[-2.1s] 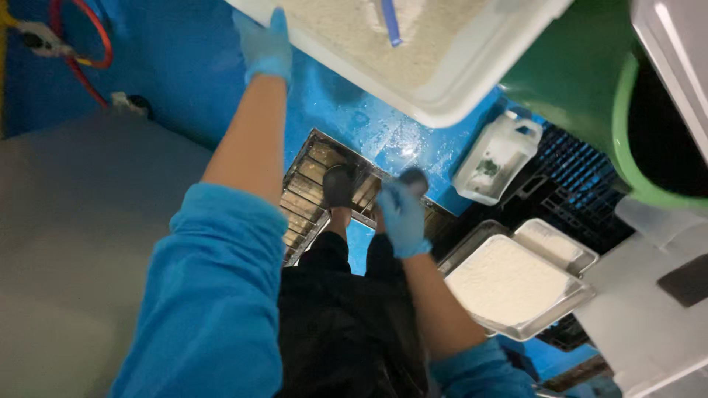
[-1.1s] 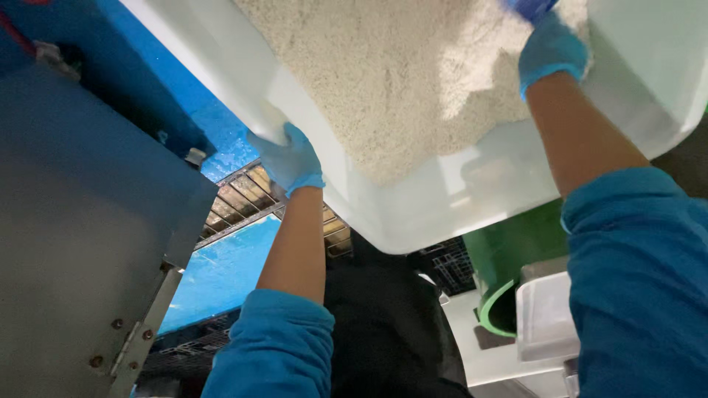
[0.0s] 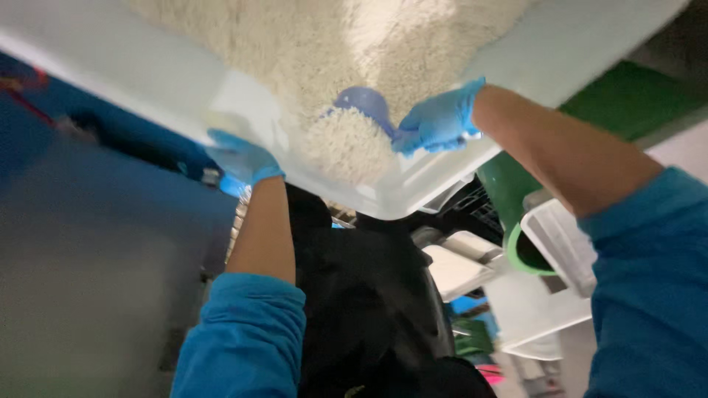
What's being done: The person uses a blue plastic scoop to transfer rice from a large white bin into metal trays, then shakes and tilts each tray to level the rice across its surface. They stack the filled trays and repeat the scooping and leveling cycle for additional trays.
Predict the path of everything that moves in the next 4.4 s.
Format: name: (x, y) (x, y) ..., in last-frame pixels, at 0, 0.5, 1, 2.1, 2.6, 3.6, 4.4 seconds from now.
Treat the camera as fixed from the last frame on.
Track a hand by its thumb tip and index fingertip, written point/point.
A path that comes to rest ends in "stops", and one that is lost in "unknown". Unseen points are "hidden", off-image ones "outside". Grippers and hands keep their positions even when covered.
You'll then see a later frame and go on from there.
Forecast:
blue plastic scoop: (360, 119) (472, 198) outside outside (352, 13) (353, 132) (614, 233)
left hand: (198, 117)/(184, 122) (238, 129)/(211, 111) (207, 89)/(182, 113) (229, 100)/(179, 122) (233, 111)/(212, 115) (218, 110)/(198, 114) (255, 142)/(217, 140)
right hand: (396, 154)/(410, 157) (522, 274)/(487, 270) (638, 229)/(631, 230) (584, 113)/(614, 85) (367, 61)/(356, 20) (403, 195)/(402, 176) (555, 265)/(547, 260)

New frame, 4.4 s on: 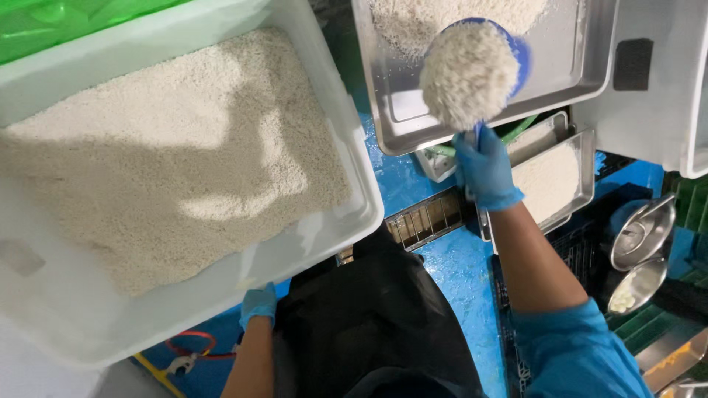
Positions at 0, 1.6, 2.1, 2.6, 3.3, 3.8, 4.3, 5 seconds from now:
blue plastic scoop: (478, 69) hidden (248, 179) (244, 241) (482, 109) outside (315, 196) (224, 150)
left hand: (274, 273)/(265, 290) (265, 261)/(271, 268) (270, 272)/(271, 271) (259, 288)/(265, 281) (246, 300)/(259, 297) (278, 286)/(283, 289) (277, 298)/(285, 298) (347, 187)/(345, 184)

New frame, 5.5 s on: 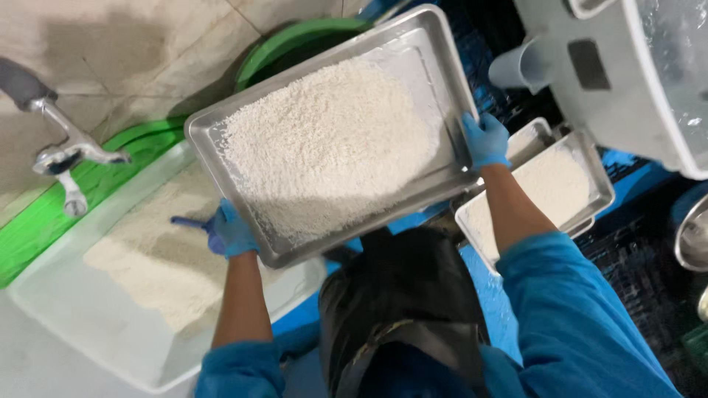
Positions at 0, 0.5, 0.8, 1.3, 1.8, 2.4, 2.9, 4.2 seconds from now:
rectangular metal tray: (332, 138) (353, 222) (366, 238) (390, 248) (402, 268) (475, 257) (495, 229) (496, 210)
left hand: (220, 190)/(228, 191) (198, 255)/(207, 246) (188, 258)/(195, 249) (201, 261)/(205, 264) (252, 259)/(259, 254) (430, 218)/(411, 221) (470, 184)/(460, 177) (442, 208)/(439, 206)
right hand: (465, 111)/(475, 123) (524, 207)/(525, 225) (539, 250)/(535, 264) (560, 289)/(554, 300) (561, 319)/(552, 327) (563, 323)/(550, 316) (560, 296)/(547, 288) (491, 259)/(489, 265)

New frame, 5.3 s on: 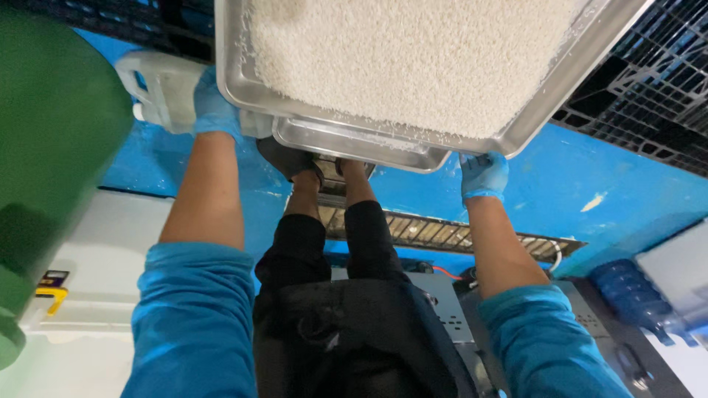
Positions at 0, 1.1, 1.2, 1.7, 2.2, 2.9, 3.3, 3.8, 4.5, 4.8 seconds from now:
rectangular metal tray: (404, 44) (425, 41) (434, 25) (439, 2) (406, 96) (376, 24) outside stops
left hand: (230, 42)/(242, 36) (281, 106)/(252, 79) (274, 95)/(240, 80) (277, 83)/(268, 78) (230, 61)/(200, 48) (244, 81)/(221, 64) (275, 169)/(266, 169) (318, 196)/(315, 197) (166, 351)/(173, 333) (219, 384)/(223, 371)
right hand: (495, 139)/(487, 132) (486, 136)/(478, 138) (495, 136)/(507, 119) (496, 140)/(497, 139) (494, 146)/(496, 130) (493, 146)/(514, 129) (431, 176)/(437, 159) (409, 221)/(411, 205) (441, 279)/(437, 279) (362, 243)/(370, 234)

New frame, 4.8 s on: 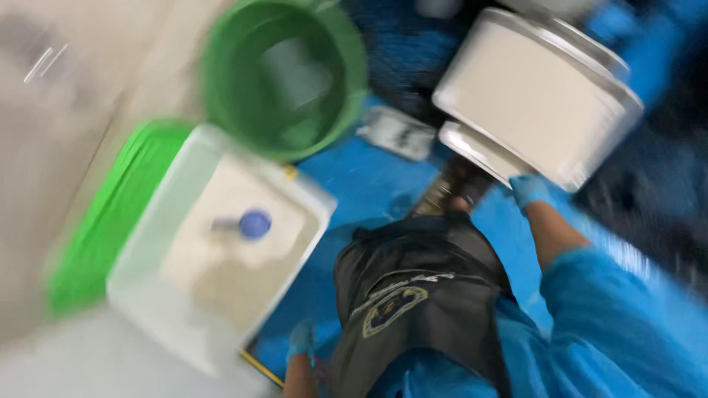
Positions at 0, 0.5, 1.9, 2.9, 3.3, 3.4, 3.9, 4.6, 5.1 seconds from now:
rectangular metal tray: hidden hidden outside outside outside outside outside (321, 52) (351, 14)
left hand: (320, 311)/(321, 309) (297, 311)/(301, 306) (282, 63)/(281, 70) (306, 266)/(310, 265) (287, 227)/(292, 224) (283, 218)/(288, 215) (283, 261)/(289, 256) (271, 312)/(279, 319) (275, 306)/(288, 321)
right hand: (500, 174)/(499, 184) (364, 161)/(365, 153) outside outside outside outside outside (304, 139)/(305, 144) (258, 226)/(263, 225)

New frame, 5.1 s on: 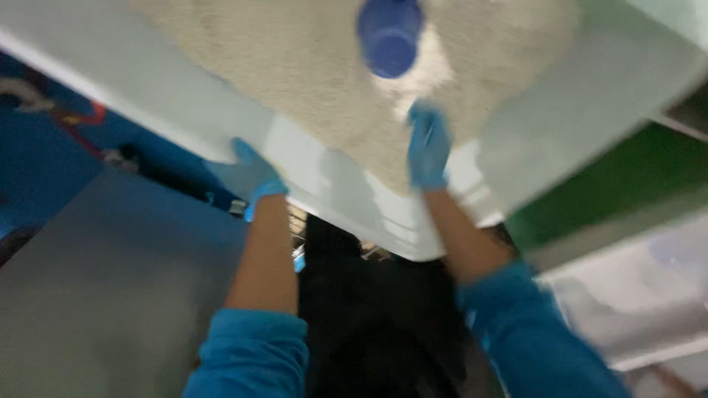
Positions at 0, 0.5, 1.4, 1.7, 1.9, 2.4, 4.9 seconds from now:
blue plastic scoop: (389, 33) hidden hidden hidden outside (272, 57) hidden
left hand: (229, 126)/(195, 139) (253, 131)/(223, 149) (284, 132)/(273, 139) (279, 129)/(267, 138) (265, 131)/(249, 143) (223, 133)/(212, 144) (150, 65)/(94, 78)

